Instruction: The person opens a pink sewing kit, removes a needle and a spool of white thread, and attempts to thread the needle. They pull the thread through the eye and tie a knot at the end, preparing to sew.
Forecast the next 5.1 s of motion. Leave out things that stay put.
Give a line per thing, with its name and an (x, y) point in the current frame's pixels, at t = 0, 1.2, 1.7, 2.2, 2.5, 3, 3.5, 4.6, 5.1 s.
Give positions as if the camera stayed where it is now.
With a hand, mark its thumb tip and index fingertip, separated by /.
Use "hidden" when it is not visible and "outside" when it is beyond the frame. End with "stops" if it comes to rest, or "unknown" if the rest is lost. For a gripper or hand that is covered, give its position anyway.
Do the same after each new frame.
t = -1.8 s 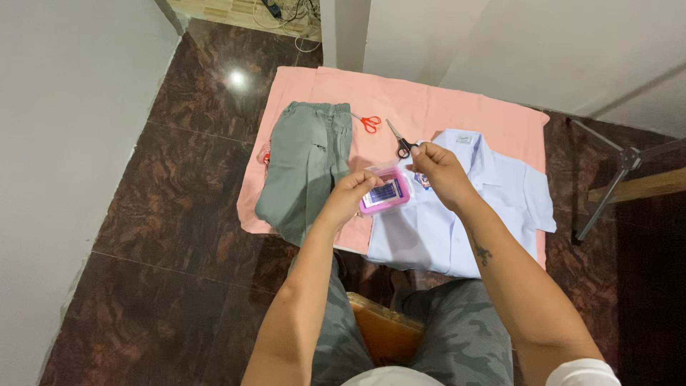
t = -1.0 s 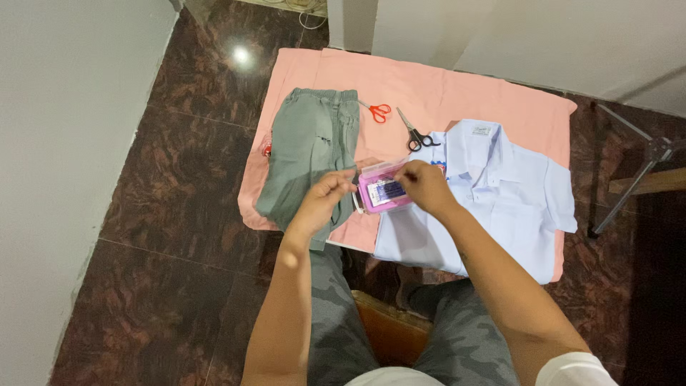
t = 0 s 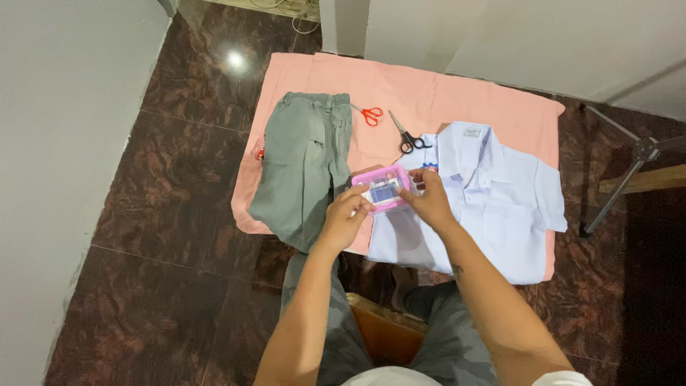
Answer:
pink sewing kit lid compartment: (383, 190) (378, 192) (375, 188) (383, 189) (386, 191) (389, 179) (405, 128) (415, 98) (415, 98)
blue and white needle packet: (383, 193) (377, 194) (377, 190) (384, 191) (388, 193) (390, 182) (406, 131) (413, 99) (413, 99)
left hand: (368, 207)/(370, 208) (350, 194)/(359, 195) (343, 193)/(350, 194) (345, 190)/(350, 183) (346, 189)/(351, 179) (350, 194)/(358, 197) (351, 188)/(360, 189) (346, 196)/(353, 195) (359, 201)/(366, 203)
right hand: (399, 190)/(411, 176) (401, 205)/(410, 188) (381, 212)/(372, 167) (398, 212)/(387, 167) (400, 215)/(389, 170) (399, 209)/(394, 162) (406, 160)/(421, 114) (429, 185)/(430, 181) (401, 201)/(410, 206)

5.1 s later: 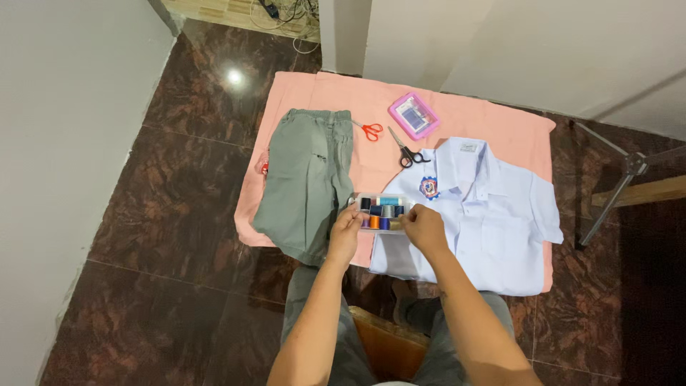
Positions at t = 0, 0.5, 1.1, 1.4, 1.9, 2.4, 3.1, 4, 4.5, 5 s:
clear tray of dark, blue and orange spools: (382, 213) (383, 214) (384, 217) (384, 218) (384, 219) (383, 221) (383, 225) (399, 167) (376, 162) (379, 157)
left hand: (360, 216)/(367, 218) (352, 214)/(359, 216) (371, 225)/(372, 227) (350, 218)/(356, 219) (351, 212)/(345, 218) (351, 218)/(343, 216) (352, 215)/(339, 216) (332, 191)/(340, 195) (355, 205)/(364, 209) (365, 233)/(371, 235)
right hand: (402, 217)/(411, 222) (416, 214)/(414, 212) (406, 224)/(414, 209) (415, 220)/(409, 216) (411, 220)/(408, 221) (409, 223)/(407, 223) (414, 226)/(414, 222) (425, 172)/(431, 181) (397, 166)/(405, 161) (391, 226)/(404, 222)

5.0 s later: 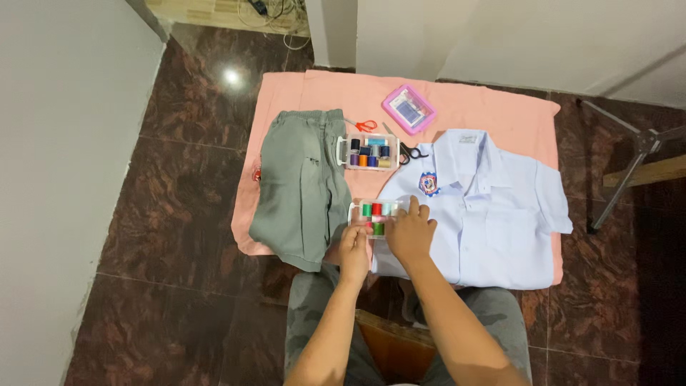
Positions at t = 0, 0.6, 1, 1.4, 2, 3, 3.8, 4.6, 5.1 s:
clear tray of red and green spools: (381, 218) (375, 207) (366, 190) (372, 190) stops
white thread spool: (396, 209) (389, 197) (382, 181) (413, 236) (483, 326) (417, 255) (390, 177) (389, 188) (389, 190)
left hand: (363, 230)/(370, 232) (360, 215)/(367, 218) (351, 200)/(356, 202) (392, 238)/(399, 237) (455, 304)/(470, 307) (413, 255)/(420, 256) (379, 188)/(386, 186) (388, 193)/(393, 196) (386, 188)/(392, 185)
right hand: (388, 221)/(401, 216) (387, 202)/(395, 201) (383, 187)/(389, 183) (418, 234)/(416, 231) (479, 300)/(476, 301) (445, 230)/(442, 235) (404, 171)/(404, 176) (422, 169)/(423, 172) (422, 173)/(422, 175)

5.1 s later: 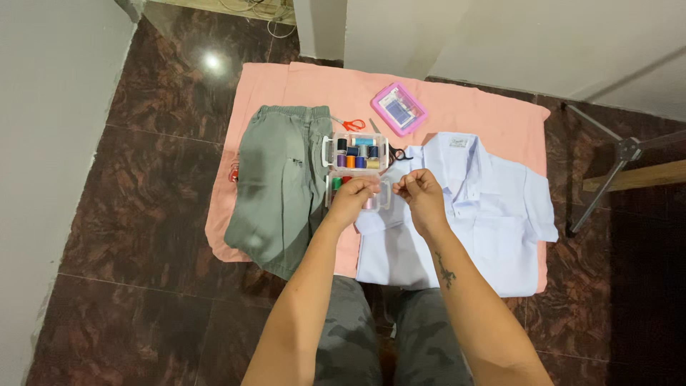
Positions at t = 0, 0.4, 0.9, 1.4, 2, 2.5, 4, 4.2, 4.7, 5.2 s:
white thread spool: (374, 194) (374, 195) (374, 197) (376, 202) (382, 198) (390, 191) (416, 232) (415, 232) (421, 236) (426, 239)
left hand: (371, 190)/(378, 186) (370, 187)/(376, 179) (369, 199)/(374, 196) (372, 201)/(373, 203) (366, 188)/(368, 191) (368, 190)/(367, 190) (420, 240)/(429, 211) (421, 241)/(429, 213) (428, 250)/(433, 211) (438, 252)/(433, 207)
right hand: (408, 177)/(408, 180) (408, 183)/(408, 186) (425, 179)/(422, 181) (419, 176)/(417, 179) (416, 168)/(414, 172) (432, 173)/(430, 177) (535, 237)/(530, 238) (541, 238)/(537, 241) (525, 238)/(523, 241) (452, 252)/(458, 228)

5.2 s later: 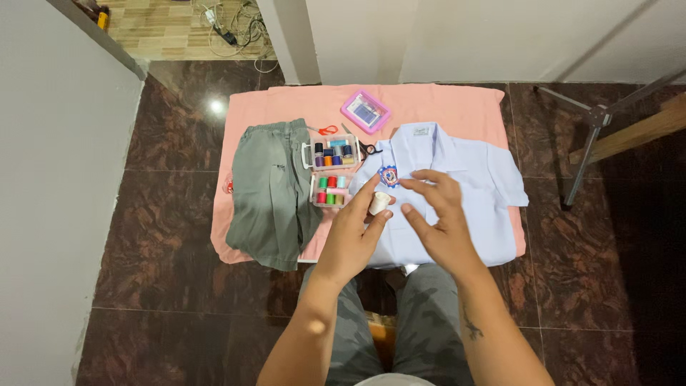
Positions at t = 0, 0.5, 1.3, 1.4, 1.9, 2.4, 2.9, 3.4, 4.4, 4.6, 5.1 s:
left hand: (390, 212)/(380, 174) (385, 214)/(386, 194) (384, 213)/(391, 197) (386, 216)/(393, 198) (380, 209)/(391, 196) (385, 201)/(389, 189) (376, 204)/(381, 192) (375, 204)/(379, 194) (385, 208)/(392, 198) (385, 208)/(391, 200) (384, 212)/(388, 206)
right hand: (402, 209)/(402, 186) (397, 203)/(398, 202) (398, 211)/(396, 210) (399, 212)/(397, 210) (401, 218)/(400, 209) (395, 226)/(393, 216) (407, 214)/(407, 209) (398, 237)/(401, 233) (402, 201)/(394, 196) stops

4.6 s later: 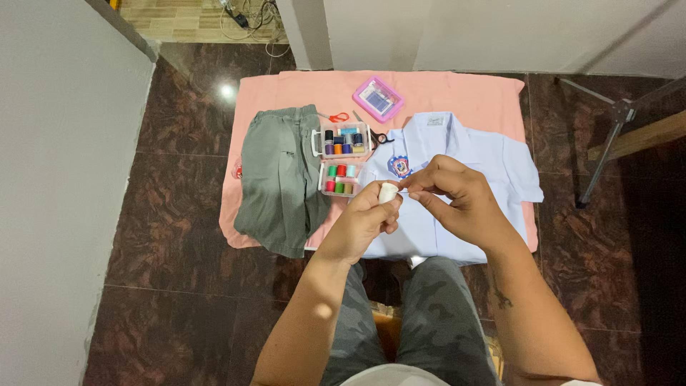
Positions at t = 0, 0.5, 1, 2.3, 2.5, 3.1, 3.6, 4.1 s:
left hand: (396, 201)/(403, 193) (395, 205)/(400, 198) (396, 211)/(404, 199) (398, 208)/(405, 201) (399, 206)/(404, 203) (394, 210)/(401, 208) (393, 210)/(405, 204) (393, 208)/(408, 200)

